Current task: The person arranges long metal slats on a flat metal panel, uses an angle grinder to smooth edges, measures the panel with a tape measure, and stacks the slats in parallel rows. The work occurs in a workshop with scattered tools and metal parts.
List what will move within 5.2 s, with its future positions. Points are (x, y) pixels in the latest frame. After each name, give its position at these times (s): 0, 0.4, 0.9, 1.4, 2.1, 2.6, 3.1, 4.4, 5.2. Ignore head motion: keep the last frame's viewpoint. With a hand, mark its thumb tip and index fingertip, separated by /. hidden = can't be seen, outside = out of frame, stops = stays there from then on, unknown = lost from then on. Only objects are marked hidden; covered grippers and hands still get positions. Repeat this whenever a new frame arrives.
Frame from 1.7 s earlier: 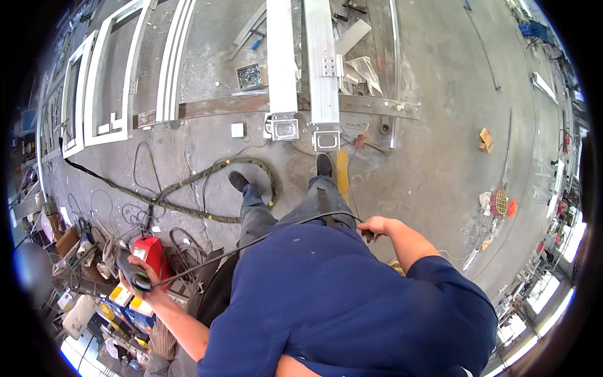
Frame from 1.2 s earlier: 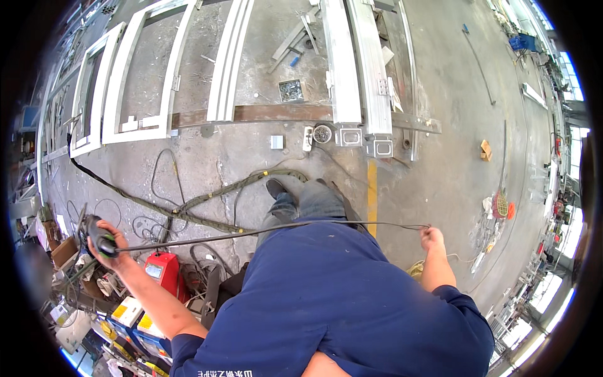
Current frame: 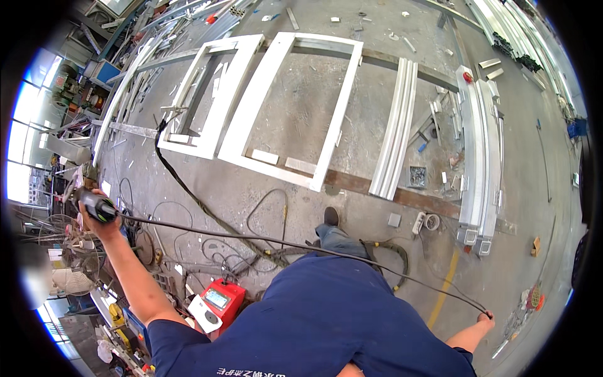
corded angle grinder: (95, 205) (136, 188) (171, 133) (191, 111) (213, 119) (215, 123) (224, 126) (404, 176) (392, 163)
white power strip: (418, 222) (418, 222) (418, 222) (428, 239) hidden hidden hidden hidden hidden
left hand: (81, 203)/(91, 190) (125, 179)/(133, 176) (165, 126)/(174, 126) (187, 104)/(199, 107) (208, 114)/(223, 120) (209, 119)/(224, 124) (218, 122)/(234, 129) (230, 204)/(221, 199) (235, 244)/(235, 257)
right hand: (493, 312)/(493, 312) (496, 323)/(496, 328) unknown

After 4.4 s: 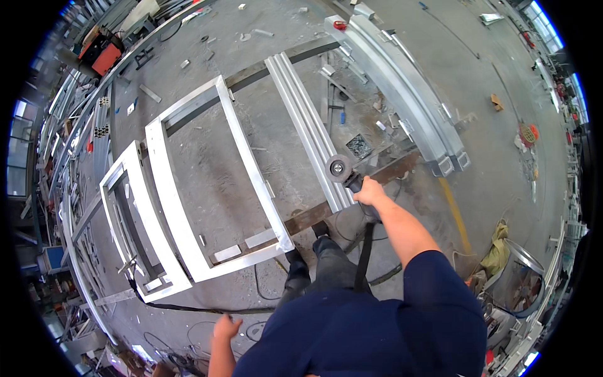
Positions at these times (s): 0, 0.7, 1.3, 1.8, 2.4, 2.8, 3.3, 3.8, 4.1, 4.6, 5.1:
corded angle grinder: (354, 183) (333, 169) (333, 169) (338, 178) hidden hidden hidden hidden hidden hidden hidden
left hand: (243, 319)/(232, 319) (277, 349)/(285, 354) (211, 297)/(215, 302) (189, 203)/(190, 207) (169, 186)/(172, 194) (190, 230)/(193, 235) (199, 212)/(204, 220) (169, 182)/(175, 188) (156, 173)/(161, 178) (143, 158)/(148, 163) (127, 148)/(131, 153)
right hand: (356, 197)/(367, 184) (335, 189)/(349, 176) (342, 192)/(348, 191) (333, 253)/(341, 258) (366, 234)/(374, 241) (317, 111)/(326, 115) (266, 107)/(273, 108) (239, 66)/(247, 71) (264, 36)/(270, 38) (184, 34)/(189, 34) (151, 55)/(155, 55)

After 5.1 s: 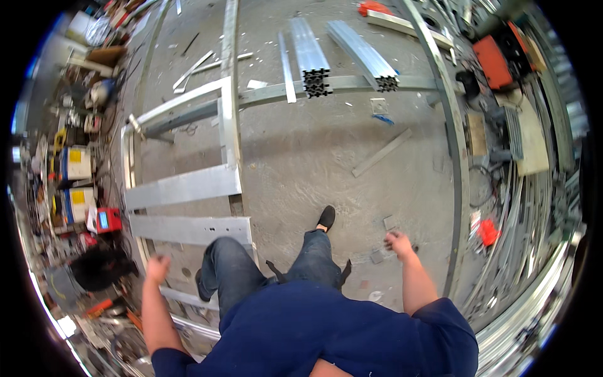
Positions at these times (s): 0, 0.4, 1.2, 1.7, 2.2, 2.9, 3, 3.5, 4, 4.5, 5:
ribbed aluminium slat: (308, 45) (308, 45) (308, 45) (308, 45) (308, 45) (308, 45) (308, 45) (304, 46) (308, 44) (258, 55) (264, 226)
left hand: (168, 258)/(165, 259) (220, 222)/(216, 219) (236, 197)/(238, 196) (308, 234)/(307, 235) (291, 244)/(295, 247) (246, 222)/(248, 225) (257, 226)/(258, 230) (286, 229)/(287, 232) (294, 239)/(293, 243) (239, 113)/(247, 112) (247, 248)/(243, 235)
right hand: (387, 234)/(385, 236) (402, 209)/(403, 210) (335, 99)/(339, 100) (342, 53)/(345, 56) (338, 70)/(343, 74) (344, 86)/(353, 88) (332, 79)/(346, 79) (320, 70)/(329, 75) (335, 69)/(341, 76) (370, 79)/(366, 72) (366, 126)/(347, 115)

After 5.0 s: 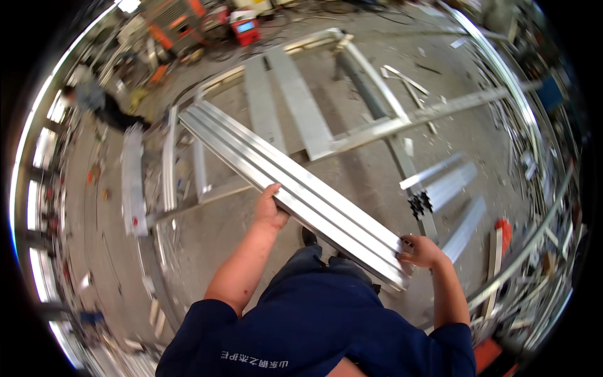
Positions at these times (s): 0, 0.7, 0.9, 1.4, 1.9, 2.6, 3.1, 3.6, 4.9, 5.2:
ribbed aluminium slat: (297, 193) (199, 206) (196, 206) (193, 181) (201, 150) (259, 118) (263, 117) (265, 126) (261, 117) (261, 117)
left hand: (277, 184)/(285, 177) (189, 211)/(198, 214) (168, 215)/(184, 210) (170, 180)/(180, 176) (190, 148)/(194, 144) (213, 212)/(212, 212) (192, 228)/(194, 232) (207, 196)/(208, 198) (387, 163)/(382, 161) (366, 183)/(359, 181)
right hand: (398, 258)/(403, 239) (275, 226)/(274, 211) (262, 220)/(269, 206) (258, 185)/(268, 177) (263, 166)/(279, 169) (275, 152)/(286, 166) (277, 159)/(282, 170) (283, 169)/(289, 173) (431, 283)/(424, 286) (441, 274)/(435, 279)

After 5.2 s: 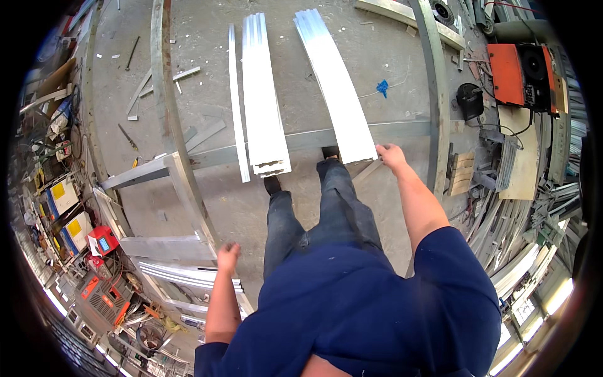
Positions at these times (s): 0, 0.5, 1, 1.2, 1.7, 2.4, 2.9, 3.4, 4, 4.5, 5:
bundle of ribbed aluminium slats: (337, 85) (337, 87) (335, 85) (332, 84) (326, 79) (251, 228) (238, 298) (211, 293) (195, 245) (196, 222) (189, 226)
left hand: (238, 245)/(237, 245) (284, 220)/(279, 218) (350, 141)/(342, 150) (340, 142)/(320, 148) (330, 125)/(315, 126) (299, 327)/(278, 318) (331, 332)/(317, 329) (271, 330)/(266, 325) (241, 285)/(243, 280) (268, 309)/(272, 307) (288, 324)/(294, 322)
right hand: (377, 146)/(380, 151) (357, 146)/(366, 149) (363, 141)/(367, 149) (356, 139)/(359, 142) (347, 112)/(329, 121) (256, 222)/(249, 230) (238, 299)/(242, 300) (199, 290)/(205, 290) (189, 251)/(195, 245) (197, 239)/(199, 228) (204, 253)/(198, 238)

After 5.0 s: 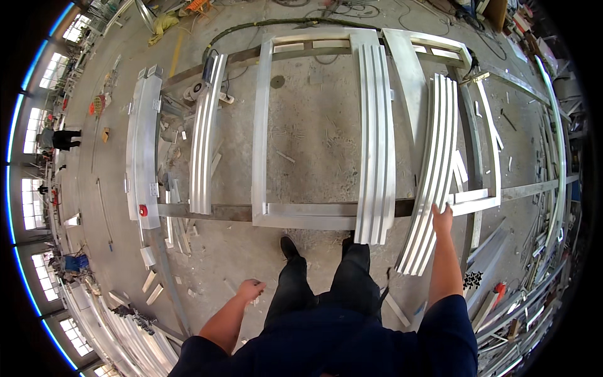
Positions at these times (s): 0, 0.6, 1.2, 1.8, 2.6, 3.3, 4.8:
corded angle grinder: (205, 74) (205, 74) (205, 74) (205, 74) (205, 74) (205, 74) (212, 46)
left hand: (266, 284)/(262, 287) (245, 294)/(242, 299) (175, 260)/(173, 267) (185, 167)/(178, 172) (188, 119)/(187, 122) (178, 119)/(174, 123) (210, 53)/(214, 47)
right hand: (432, 205)/(447, 202) (387, 268)/(390, 269) (378, 248)/(376, 249) (367, 260)/(368, 262) (346, 231)/(347, 238) outside (301, 80)/(315, 83)

